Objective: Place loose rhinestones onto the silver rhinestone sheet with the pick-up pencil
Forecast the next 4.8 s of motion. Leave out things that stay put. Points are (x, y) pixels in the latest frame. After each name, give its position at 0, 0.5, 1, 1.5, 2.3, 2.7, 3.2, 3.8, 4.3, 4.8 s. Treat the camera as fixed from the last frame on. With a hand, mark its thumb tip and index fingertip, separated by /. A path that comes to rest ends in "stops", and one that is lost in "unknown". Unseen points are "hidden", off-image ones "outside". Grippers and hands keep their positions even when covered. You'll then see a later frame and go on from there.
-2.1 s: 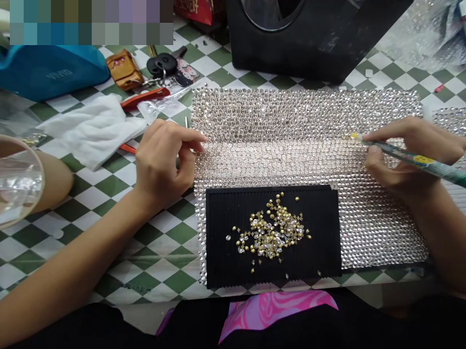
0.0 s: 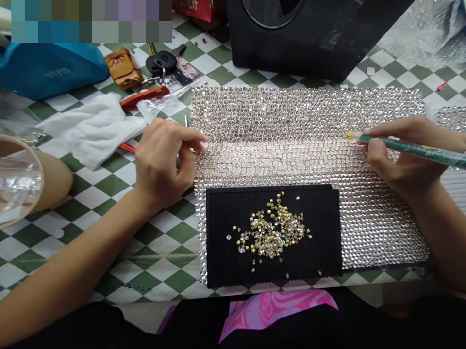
green pick-up pencil with yellow tip: (412, 148) (412, 148) (412, 162) (410, 163) (415, 152) (417, 148) (425, 150) (422, 151) stops
left hand: (183, 144)/(207, 142) (183, 144)/(207, 142) (183, 144)/(208, 141) (184, 146)/(210, 142) (154, 120)/(184, 120) (127, 66)/outside (117, 23)/outside (94, 17)/outside (99, 31)/outside (99, 28)/outside
right hand: (369, 143)/(364, 136) (370, 144)/(366, 138) (369, 152)/(361, 145) (366, 151)/(361, 146) (376, 142)/(370, 138) (376, 139)/(371, 134) stops

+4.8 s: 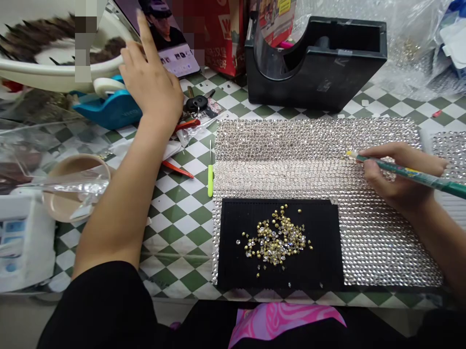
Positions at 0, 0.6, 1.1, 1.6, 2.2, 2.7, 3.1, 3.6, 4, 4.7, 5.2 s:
green pick-up pencil with yellow tip: (409, 174) (408, 174) (408, 174) (407, 172) (409, 174) (412, 175) (413, 173) (408, 217) (380, 244) (385, 240) (424, 151)
left hand: (160, 83)/(136, 15) (165, 89)/(141, 31) (170, 86)/(150, 36) (177, 97)/(176, 56) (178, 104)/(184, 58) (181, 99)/(175, 46) (170, 104)/(153, 29) (180, 99)/(174, 60) (174, 101)/(169, 60) (191, 95)/(170, 57) (169, 87)/(169, 43)
right hand: (367, 161)/(362, 157) (366, 162)/(361, 158) (367, 161)/(363, 158) (368, 161)/(364, 158) (368, 161)/(363, 157) (367, 161)/(362, 156) (366, 161)/(364, 151) (364, 209)/(347, 208) (333, 237)/(325, 236) (332, 238)/(338, 245) (384, 149)/(391, 152)

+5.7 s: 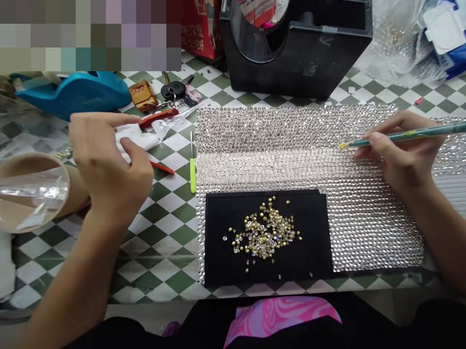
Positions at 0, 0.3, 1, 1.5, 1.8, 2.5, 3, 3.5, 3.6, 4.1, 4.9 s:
green pick-up pencil with yellow tip: (406, 136) (405, 134) (396, 157) (395, 153) (394, 148) (393, 143) stops
left hand: (142, 156)/(145, 116) (145, 164)/(150, 120) (141, 159)/(146, 122) (137, 150)/(143, 128) (138, 149)/(145, 128) (141, 152)/(145, 127) (145, 150)/(150, 127) (146, 152)/(152, 129) stops
right hand: (363, 138)/(369, 139) (367, 133)/(371, 135) (354, 154)/(352, 150) (354, 151)/(352, 147) (357, 146)/(356, 142) (359, 139)/(358, 141) (356, 145)/(355, 143) (359, 139)/(358, 140) (360, 139)/(358, 140) (356, 143)/(356, 142) (353, 143)/(353, 140)

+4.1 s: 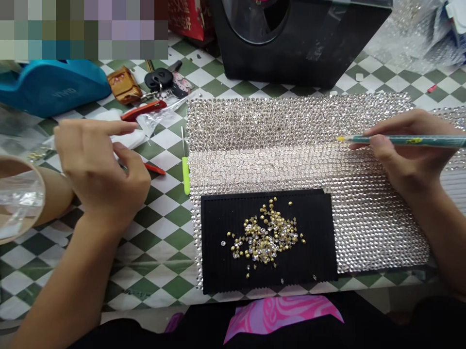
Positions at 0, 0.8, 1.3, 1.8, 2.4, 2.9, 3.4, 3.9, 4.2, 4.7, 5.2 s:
green pick-up pencil with yellow tip: (406, 141) (406, 139) (406, 142) (406, 143) (400, 222) (384, 229) (381, 231) (405, 177) (418, 148) (416, 151) (420, 202)
left hand: (135, 152)/(137, 125) (134, 152)/(138, 125) (128, 149)/(135, 125) (131, 150)/(137, 126) (135, 153)/(139, 126) (138, 153)/(143, 128) (140, 153)/(147, 128) (142, 157)/(144, 127) (147, 163)/(146, 133) (141, 158)/(143, 128) (138, 155)/(141, 127)
right hand: (366, 138)/(365, 136) (362, 138)/(363, 135) (365, 141)/(364, 137) (364, 142)/(363, 136) (354, 212)/(344, 211) (327, 222)/(323, 226) (323, 223)/(316, 227) unknown

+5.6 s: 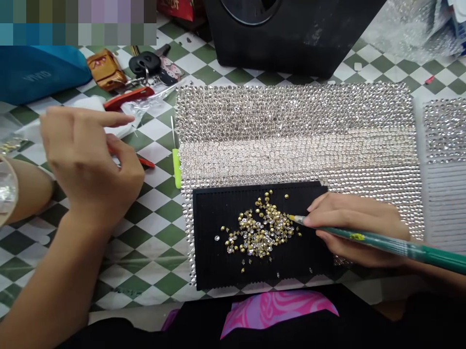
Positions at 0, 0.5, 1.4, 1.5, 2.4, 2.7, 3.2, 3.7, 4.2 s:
green pick-up pencil with yellow tip: (379, 241) (383, 234) (415, 132) (419, 131) (415, 133) (414, 134) (413, 132) (388, 256) (378, 257)
left hand: (125, 147)/(128, 116) (125, 148)/(128, 117) (129, 148)/(130, 117) (128, 148)/(129, 117) (132, 152)/(130, 119) (135, 153)/(132, 120) (129, 148)/(129, 118) stops
right hand: (319, 232)/(307, 229) (330, 226)/(320, 228) (377, 134)/(375, 129) (397, 136)/(393, 128) unknown

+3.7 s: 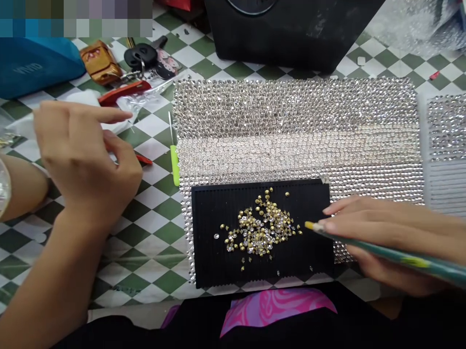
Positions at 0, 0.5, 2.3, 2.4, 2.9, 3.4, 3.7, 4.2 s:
green pick-up pencil with yellow tip: (392, 255) (381, 256) hidden (422, 145) (386, 215) (425, 131) (401, 192) (389, 199)
small clear rhinestone: hidden hidden (301, 195) (301, 195) (300, 196) (310, 190) stops
left hand: (125, 145)/(125, 113) (125, 146)/(124, 113) (132, 145)/(132, 114) (129, 143)/(130, 114) (135, 150)/(134, 116) (128, 143)/(130, 113) (125, 140)/(128, 115) (120, 139)/(123, 115)
right hand: (342, 243)/(320, 237) (322, 241)/(307, 234) unknown

